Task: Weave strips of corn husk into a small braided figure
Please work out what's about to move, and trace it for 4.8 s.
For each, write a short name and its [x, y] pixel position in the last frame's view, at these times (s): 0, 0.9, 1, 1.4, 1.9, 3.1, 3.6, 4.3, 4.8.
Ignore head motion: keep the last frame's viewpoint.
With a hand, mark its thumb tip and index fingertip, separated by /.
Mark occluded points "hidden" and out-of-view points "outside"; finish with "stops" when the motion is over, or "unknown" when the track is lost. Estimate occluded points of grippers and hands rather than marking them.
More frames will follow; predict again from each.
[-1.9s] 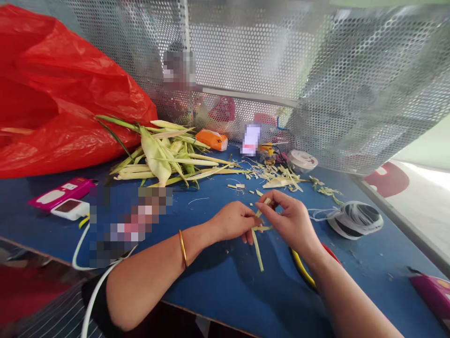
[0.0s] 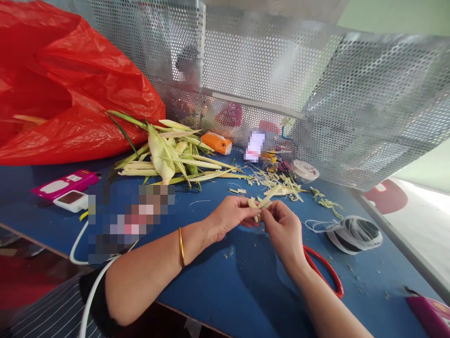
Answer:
left hand: [265, 208]/[265, 211] [263, 208]/[261, 216] [264, 207]/[261, 215] [260, 212]/[260, 212] [261, 212]/[262, 210] [257, 210]/[251, 205] [258, 211]/[253, 207] stops
right hand: [261, 205]/[264, 214] [270, 203]/[267, 208] [269, 205]/[266, 209] [264, 205]/[264, 215] [261, 204]/[262, 215] [262, 204]/[259, 205] [262, 209]/[264, 210] [262, 212]/[263, 215] [260, 209]/[259, 213]

